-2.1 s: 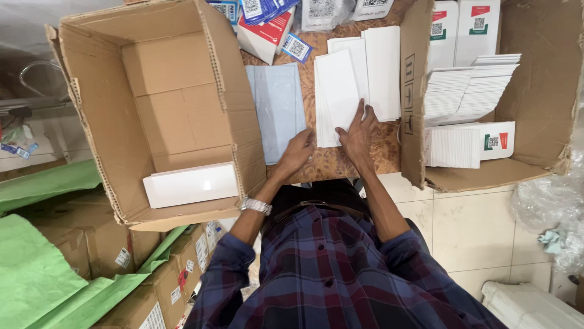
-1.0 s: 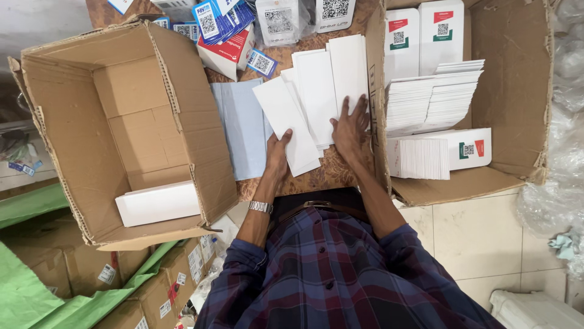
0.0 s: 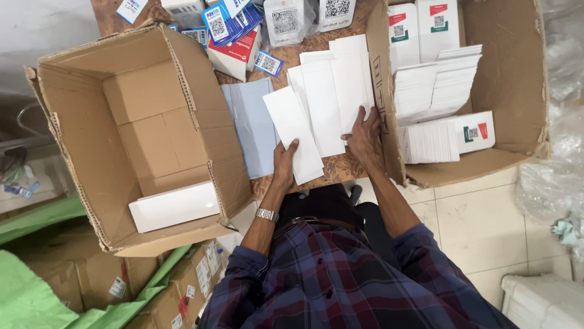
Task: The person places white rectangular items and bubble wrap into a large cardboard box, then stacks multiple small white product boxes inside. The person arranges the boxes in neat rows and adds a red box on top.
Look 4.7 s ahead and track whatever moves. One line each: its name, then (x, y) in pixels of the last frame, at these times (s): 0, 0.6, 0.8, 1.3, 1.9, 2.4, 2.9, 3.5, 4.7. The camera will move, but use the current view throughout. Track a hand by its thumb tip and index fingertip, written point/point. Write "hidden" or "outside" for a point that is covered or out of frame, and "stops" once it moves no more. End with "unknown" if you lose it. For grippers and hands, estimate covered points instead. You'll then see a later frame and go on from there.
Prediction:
stack of white cards: (293, 134) (289, 131) (285, 128) (304, 117) (324, 121) (268, 135) (266, 140) (283, 140) (263, 124)
left hand: (297, 139)/(296, 137) (289, 139)/(290, 135) (286, 136)/(286, 131) (294, 138)/(292, 127) (316, 129)/(316, 121) (274, 142)/(276, 132) (270, 144)/(272, 141) (287, 151)/(293, 140) (251, 140)/(240, 121)
right hand: (344, 135)/(364, 106) (341, 136)/(363, 119) (356, 131)/(359, 123) (305, 145)/(309, 130) (323, 129)/(324, 116) (306, 141)/(318, 126) (321, 155)/(333, 139) (296, 170)/(300, 153) (289, 149)/(288, 128)

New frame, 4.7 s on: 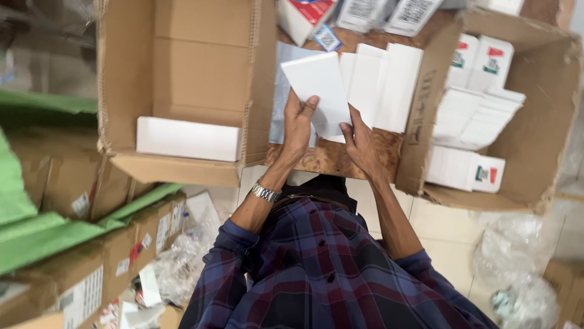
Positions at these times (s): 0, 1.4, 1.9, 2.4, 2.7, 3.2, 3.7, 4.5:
stack of white cards: (319, 93) (207, 153) (195, 149) stops
stack of white cards: hidden hidden hidden (368, 96) (353, 107) (354, 112) (367, 112) (375, 110)
left hand: (316, 97)/(309, 78) (156, 142)/(164, 138) (146, 135)/(153, 111) (286, 120)/(301, 96) (333, 133)/(334, 117) (349, 127)/(349, 123) (346, 125)/(346, 120) (373, 116)/(369, 95)
right hand: (341, 122)/(346, 103) (243, 142)/(235, 140) (215, 148)/(196, 124) (344, 127)/(372, 110) (340, 145)/(372, 119) (347, 152)/(378, 128) (371, 134)/(375, 126) (370, 119)/(378, 106)

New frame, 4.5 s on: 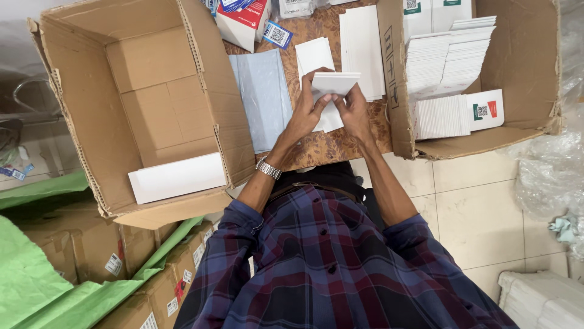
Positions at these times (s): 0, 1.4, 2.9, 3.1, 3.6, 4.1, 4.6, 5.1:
stack of white cards: (334, 85) (273, 106) (324, 96) (322, 94) (235, 93) (145, 171) (171, 185) (171, 181)
left hand: (330, 92)/(322, 72) (270, 114)/(274, 112) (317, 105)/(310, 85) (313, 107)/(305, 91) (233, 102)/(227, 89) (97, 180)/(93, 157) (129, 180)/(135, 173) (130, 179)/(135, 170)
right hand: (333, 95)/(337, 79) (327, 133)/(356, 103) (325, 103)/(330, 87) (322, 110)/(327, 92) (282, 111)/(275, 84) (177, 151)/(159, 144) (220, 179)/(199, 163) (200, 172)/(200, 157)

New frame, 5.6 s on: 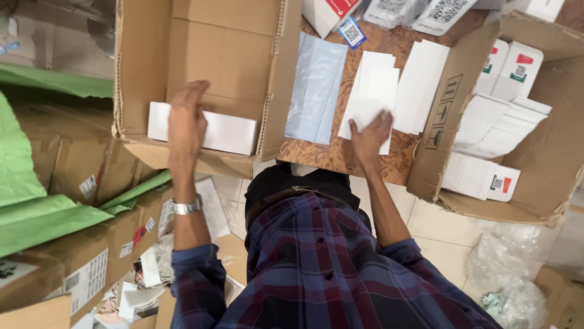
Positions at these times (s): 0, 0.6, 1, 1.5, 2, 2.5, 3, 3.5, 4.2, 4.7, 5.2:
stack of white cards: (378, 101) (377, 111) (377, 109) (346, 94) (343, 96) (388, 103) (395, 115) (373, 109) (260, 97) (201, 133) (210, 137)
left hand: (192, 109)/(206, 83) (337, 105)/(351, 91) (365, 117)/(361, 113) (338, 107)/(336, 100) (335, 108)/(333, 99) (365, 112)/(370, 102) (389, 112)/(394, 106) (366, 108)/(367, 94) (167, 89)/(147, 69) (160, 123)/(172, 103) (167, 121)/(176, 111)
right hand: (348, 120)/(381, 108) (357, 134)/(392, 120) (370, 127)/(399, 116) (366, 133)/(392, 123) (400, 133)/(401, 128) (379, 125)/(384, 115) (396, 115)/(400, 101) (370, 133)/(377, 123) (313, 102)/(305, 92) (244, 135)/(232, 120) (256, 132)/(248, 124)

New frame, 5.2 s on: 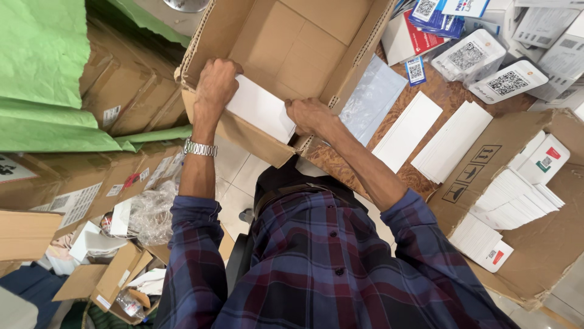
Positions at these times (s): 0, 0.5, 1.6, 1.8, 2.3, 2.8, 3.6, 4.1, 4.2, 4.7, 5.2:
stack of white cards: (260, 108) (258, 102) (249, 98) (249, 98) (249, 98) (249, 98) (249, 98) (249, 98) (249, 98) hidden hidden
stack of white cards: (407, 131) (407, 131) (412, 126) (411, 133) (421, 144) (437, 146) (441, 160) (403, 98) (369, 89) (242, 104) (257, 109)
left hand: (229, 77)/(240, 70) (234, 69)/(250, 54) (392, 142)/(398, 127) (399, 140)/(396, 131) (412, 146)/(410, 137) (418, 145)/(424, 135) (438, 155)/(440, 146) (388, 94)/(381, 71) (331, 77)/(312, 49) (187, 112)/(173, 85) (239, 87)/(229, 67)
right hand: (305, 119)/(300, 110) (296, 126)/(293, 92) (385, 144)/(425, 139) (383, 149)/(425, 142) (419, 157)/(427, 153) (436, 161)/(438, 153) (423, 166)/(428, 157) (423, 142)/(431, 121) (401, 125)/(404, 103) (290, 119)/(279, 103) (290, 123)/(281, 98)

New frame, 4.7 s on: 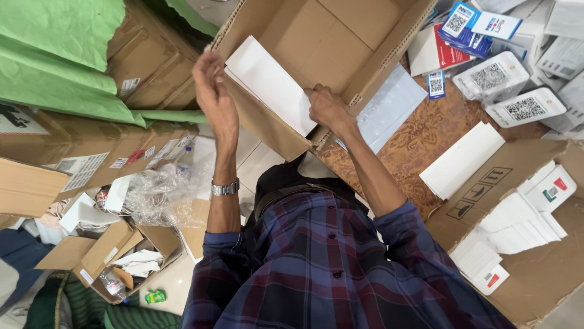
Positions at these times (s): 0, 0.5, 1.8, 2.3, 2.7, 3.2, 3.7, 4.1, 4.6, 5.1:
stack of white cards: (272, 85) (285, 93) (292, 89) stops
stack of white cards: (462, 160) (462, 160) (462, 160) (477, 152) (493, 160) (453, 153) (447, 172) (423, 150) (407, 120) (334, 84)
left hand: (219, 81)/(211, 51) (270, 68)/(264, 46) (310, 51)/(326, 33) (453, 152)/(472, 145) (430, 169)/(440, 163) (452, 172)/(452, 151) (475, 172)/(481, 162) (447, 146)/(448, 140) (414, 96)/(413, 77) (294, 31)/(306, 14)
right hand: (316, 108)/(307, 91) (315, 113)/(309, 87) (446, 148)/(480, 154) (451, 163)/(483, 171) (473, 189)/(490, 183) (452, 170)/(467, 168) (451, 174)/(466, 169) (424, 175)/(434, 169) (427, 164)/(447, 139) (368, 109)/(369, 75)

